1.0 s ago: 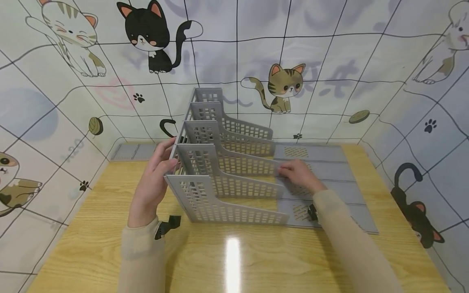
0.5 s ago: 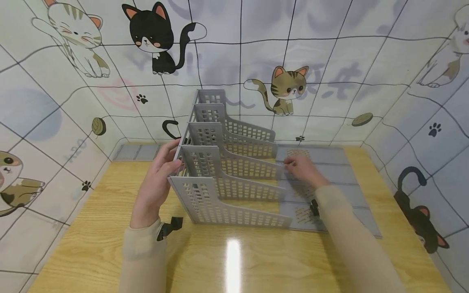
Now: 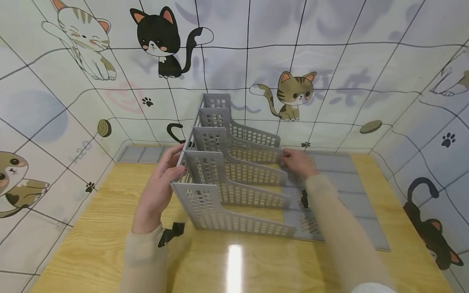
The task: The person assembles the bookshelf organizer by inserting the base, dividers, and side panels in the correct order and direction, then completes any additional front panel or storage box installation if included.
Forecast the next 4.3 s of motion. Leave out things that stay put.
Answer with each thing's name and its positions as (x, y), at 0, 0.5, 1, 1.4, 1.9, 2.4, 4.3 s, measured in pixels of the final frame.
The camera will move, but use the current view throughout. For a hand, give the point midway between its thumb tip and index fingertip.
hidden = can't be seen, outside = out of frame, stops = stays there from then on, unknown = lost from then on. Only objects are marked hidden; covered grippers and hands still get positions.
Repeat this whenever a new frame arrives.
left hand: (187, 156) (188, 156) (189, 156) (189, 156) (187, 159) (186, 160) (196, 151)
right hand: (283, 155) (283, 159) (285, 161) (284, 163) (290, 158) (284, 155) (360, 194)

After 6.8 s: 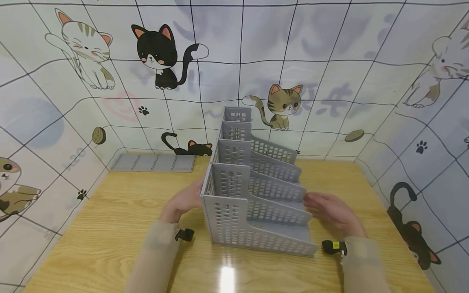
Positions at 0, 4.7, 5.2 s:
gray file organizer with lattice dividers: (249, 186) (246, 198) (241, 198)
large gray grooved back panel: (271, 209) (269, 218) (266, 219)
left hand: (222, 184) (217, 153) unknown
right hand: (310, 197) (308, 195) (304, 209)

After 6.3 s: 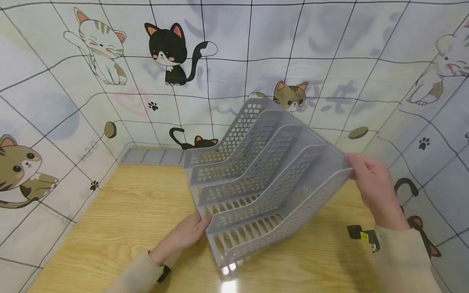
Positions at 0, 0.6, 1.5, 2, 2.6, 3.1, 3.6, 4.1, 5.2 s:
left hand: (214, 221) (224, 235) (296, 164) (297, 166) (297, 165) (298, 165) (278, 133) (276, 140) (285, 123)
right hand: (347, 157) (337, 144) (327, 131) (328, 134) (326, 127) (317, 136) (313, 131) (307, 128) (302, 127)

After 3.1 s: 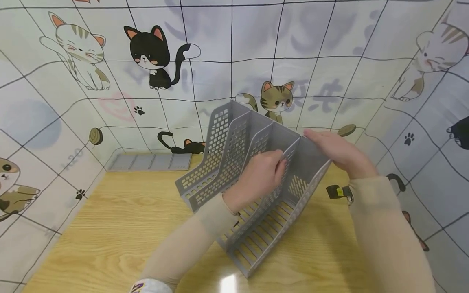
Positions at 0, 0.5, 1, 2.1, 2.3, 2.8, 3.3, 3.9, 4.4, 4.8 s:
left hand: (284, 166) (264, 133) (262, 142) (271, 123) (271, 124) (265, 121) (251, 108) (251, 113) (225, 106) (237, 104)
right hand: (303, 136) (299, 131) (293, 128) (288, 127) (288, 129) (288, 127) (292, 128) (292, 130) (307, 142) (309, 143)

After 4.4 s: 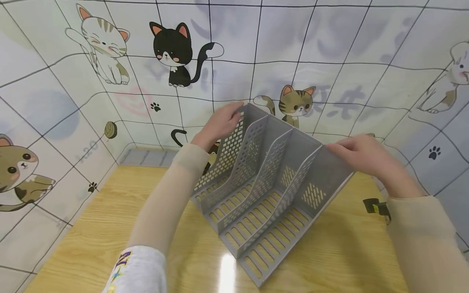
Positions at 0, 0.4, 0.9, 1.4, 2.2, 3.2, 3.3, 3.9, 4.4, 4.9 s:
gray file organizer with lattice dividers: (265, 189) (267, 188) (267, 189) (275, 186) (310, 186) (311, 187) (311, 187) (310, 187) (304, 190) (297, 192)
large gray grooved back panel: (294, 164) (295, 164) (295, 164) (305, 161) (350, 175) (350, 175) (350, 175) (349, 176) (344, 179) (336, 180)
narrow gray front panel strip: (155, 158) (155, 158) (155, 158) (155, 158) (161, 158) (179, 181) (179, 181) (181, 187) (195, 205) (204, 189)
left hand: (245, 107) (257, 106) (256, 108) (214, 111) (202, 166) (214, 181) (205, 180) (186, 188) (202, 192) (209, 172)
right hand: (330, 149) (332, 150) (333, 155) (346, 156) (377, 167) unknown

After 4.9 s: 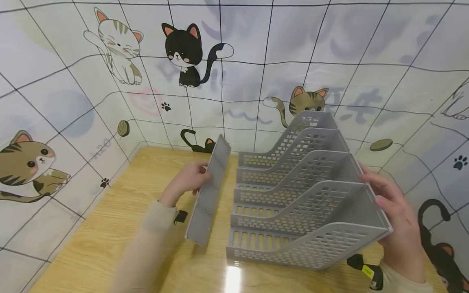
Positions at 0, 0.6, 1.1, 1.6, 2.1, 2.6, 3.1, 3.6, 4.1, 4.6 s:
narrow gray front panel strip: (210, 190) (217, 190) (219, 189) (219, 189) (219, 188) (225, 187) (226, 188) (229, 189) stops
left hand: (216, 173) (223, 170) (224, 171) (225, 171) (228, 170) (234, 170) (236, 171) (236, 173) stops

